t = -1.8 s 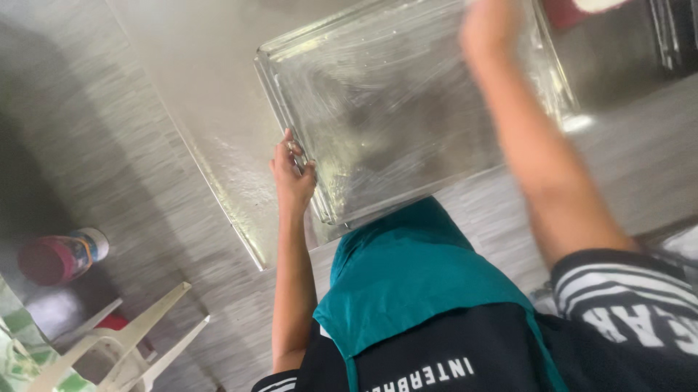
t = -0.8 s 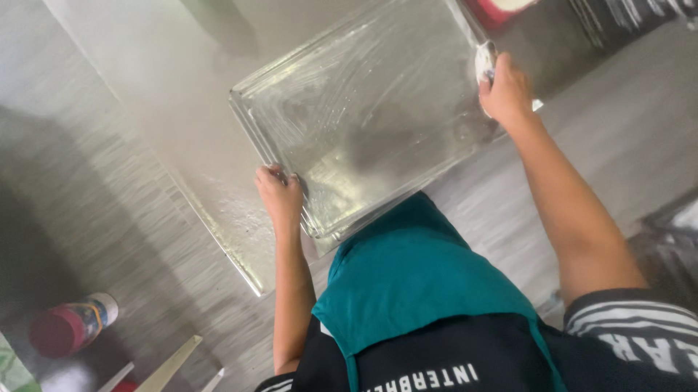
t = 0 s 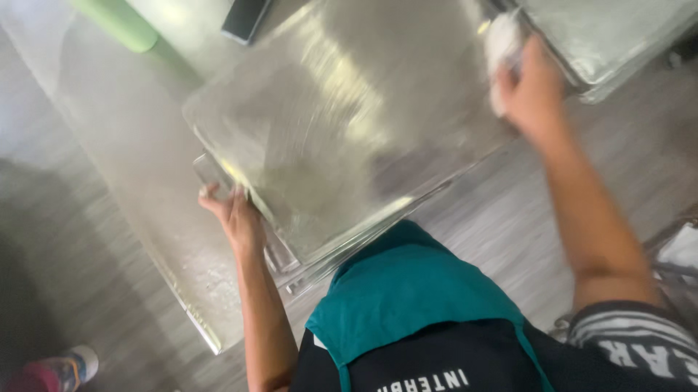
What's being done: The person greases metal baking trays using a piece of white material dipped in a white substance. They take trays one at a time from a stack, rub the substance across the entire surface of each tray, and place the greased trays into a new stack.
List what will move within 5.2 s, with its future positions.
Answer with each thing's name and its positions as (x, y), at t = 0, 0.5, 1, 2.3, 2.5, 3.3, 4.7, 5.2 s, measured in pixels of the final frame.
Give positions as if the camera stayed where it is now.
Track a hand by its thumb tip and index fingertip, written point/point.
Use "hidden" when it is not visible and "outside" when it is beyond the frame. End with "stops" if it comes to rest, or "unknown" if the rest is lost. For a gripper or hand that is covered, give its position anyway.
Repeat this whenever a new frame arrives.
white greasing cloth: (502, 49) outside (488, 4) (423, 44) (414, 50) (462, 30) (489, 102) (357, 193)
metal baking tray: (354, 109) (561, 16) outside hidden hidden hidden hidden hidden
metal baking tray: (267, 245) (267, 245) (267, 245) (369, 135) (382, 131) (389, 136) (397, 145) (391, 149)
left hand: (241, 191)/(219, 185) (437, 67)/(421, 49) (421, 59)/(420, 44) (315, 165)/(302, 149) (301, 189)/(287, 172) (303, 193)/(288, 166) (311, 183)/(293, 155) (309, 184)/(289, 155)
right hand: (502, 67)/(528, 42) outside (491, 17)/outside (427, 56)/(435, 41) (407, 65)/(410, 53) (465, 42)/(473, 26) (491, 119)/(499, 104) (380, 214)/(372, 203)

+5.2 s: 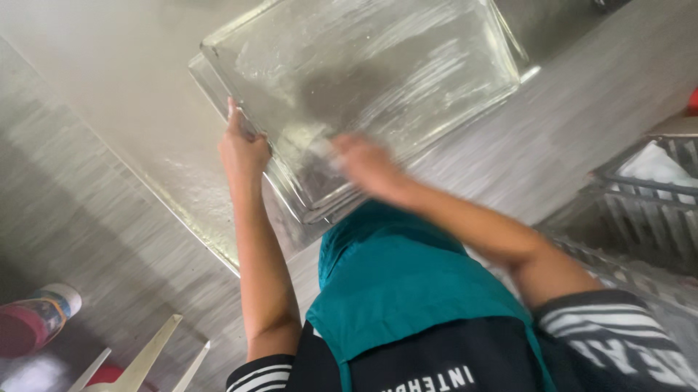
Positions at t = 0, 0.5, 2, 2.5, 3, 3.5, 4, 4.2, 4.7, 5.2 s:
white greasing cloth: (320, 144) (338, 78) (502, 6) outside outside outside outside outside (350, 68) (333, 110)
metal baking tray: (360, 87) (372, 71) (364, 50) outside outside outside hidden hidden hidden hidden
metal baking tray: hidden hidden hidden (399, 49) (399, 49) (399, 49) (388, 42) (402, 41) (392, 59) (398, 68)
left hand: (260, 137)/(230, 98) (265, 134)/(238, 97) (272, 123)/(249, 108) (315, 41)/(292, 12) outside (330, 97)/(314, 78) (301, 154)/(290, 139) (315, 151)/(304, 135) (312, 167)/(291, 145) (311, 166)/(296, 144)
right hand: (348, 169)/(339, 156) (343, 109)/(342, 95) (500, 16)/(518, 2) outside outside outside outside outside (364, 88)/(364, 69) (343, 132)/(345, 126)

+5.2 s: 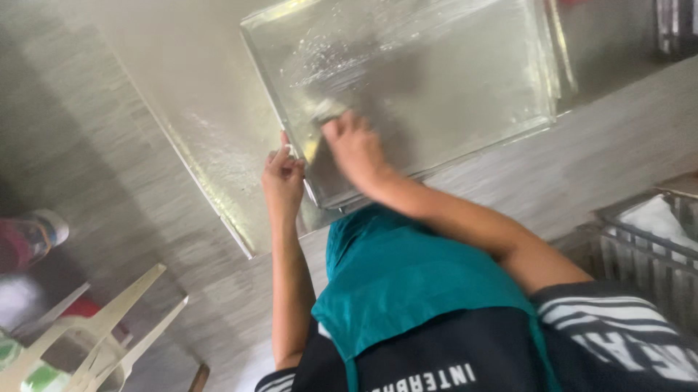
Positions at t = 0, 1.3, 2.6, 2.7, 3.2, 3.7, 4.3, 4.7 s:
white greasing cloth: (329, 112) (515, 24) outside outside (326, 100) (350, 107) (377, 115) (395, 120)
metal baking tray: (401, 82) (402, 71) (414, 44) (417, 47) (395, 55) (396, 68) (396, 78) (391, 80)
left hand: (298, 165)/(286, 140) (315, 168)/(294, 131) (321, 151)/(308, 128) (320, 151)/(308, 128) (307, 148)/(293, 129) (313, 158)/(279, 123) (297, 152)/(279, 120) (298, 150)/(282, 137)
right hand: (337, 136)/(339, 130) (514, 48)/(534, 26) outside outside (352, 116)/(351, 106) outside (342, 154)/(328, 145) (413, 136)/(413, 125)

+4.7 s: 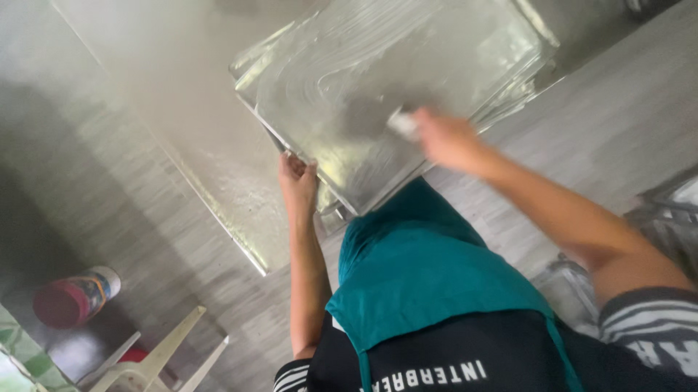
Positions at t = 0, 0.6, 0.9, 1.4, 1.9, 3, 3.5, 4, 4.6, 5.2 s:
white greasing cloth: (404, 122) (590, 38) (575, 46) (560, 7) outside outside outside (405, 50) outside (390, 64)
metal baking tray: (393, 82) (302, 73) outside outside outside outside hidden hidden hidden hidden
metal baking tray: hidden (620, 124) (620, 124) (620, 124) (620, 124) outside outside outside (557, 4) (557, 16)
left hand: (314, 161)/(299, 151) (202, 160)/(168, 139) outside outside outside (394, 96)/(367, 83) (394, 111)/(370, 94) (395, 106)/(386, 89) (384, 117)/(364, 96) (372, 125)/(352, 105)
right hand: (423, 134)/(421, 124) (590, 42)/(607, 19) (580, 45)/(591, 29) (566, 18)/outside outside outside outside (418, 71)/(419, 54) outside (414, 81)/(409, 63)

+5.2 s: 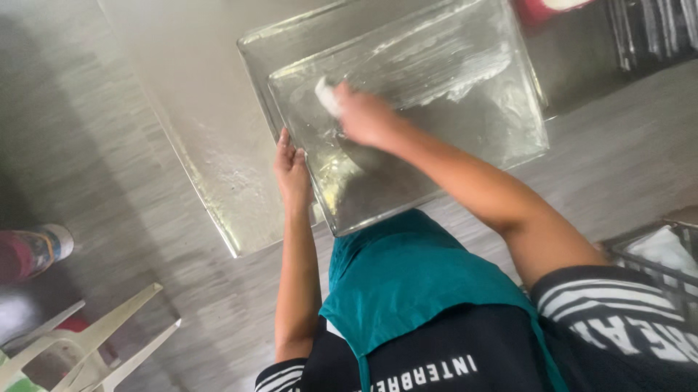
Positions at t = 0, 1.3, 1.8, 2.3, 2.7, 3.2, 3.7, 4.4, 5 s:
white greasing cloth: (328, 96) (480, 50) (330, 145) (469, 69) (454, 53) (330, 142) (474, 48) (423, 60) (317, 142)
metal baking tray: (406, 109) (391, 111) (396, 113) (387, 99) (382, 89) (391, 87) (388, 90) (393, 93) (386, 87)
left hand: (303, 153)/(286, 129) (283, 153)/(278, 139) (288, 146)/(277, 128) (278, 129)/(269, 114) (282, 136)/(267, 112) (289, 133)/(272, 107) (290, 138)/(267, 108) (294, 136)/(268, 104) (289, 128)/(277, 109)
right hand: (351, 116)/(349, 97) (484, 75)/(498, 58) (346, 166)/(347, 161) (472, 89)/(484, 69) (446, 79)/(448, 75) (355, 160)/(351, 145) (475, 67)/(484, 53) (431, 86)/(439, 66) (333, 166)/(335, 152)

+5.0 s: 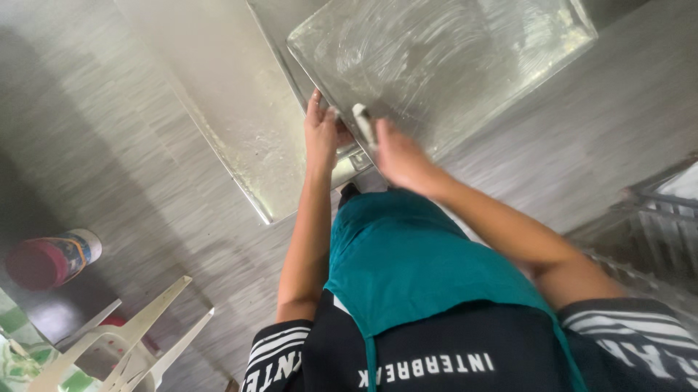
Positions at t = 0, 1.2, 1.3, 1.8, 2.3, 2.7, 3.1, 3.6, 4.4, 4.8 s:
white greasing cloth: (364, 124) (401, 114) (449, 78) outside (477, 47) outside (594, 11) outside outside outside
metal baking tray: (436, 54) (437, 38) (436, 40) (457, 40) (455, 35) (443, 37) outside outside outside hidden
left hand: (333, 111)/(318, 91) (341, 112)/(340, 98) (341, 117)/(338, 103) (346, 118)/(341, 98) (347, 118)/(334, 99) (323, 109)/(293, 79) outside outside outside (444, 10)/outside
right hand: (382, 150)/(383, 134) (418, 137)/(421, 122) (460, 101)/(468, 88) (456, 23)/(461, 9) (486, 67)/(494, 57) outside (597, 8)/outside outside outside outside

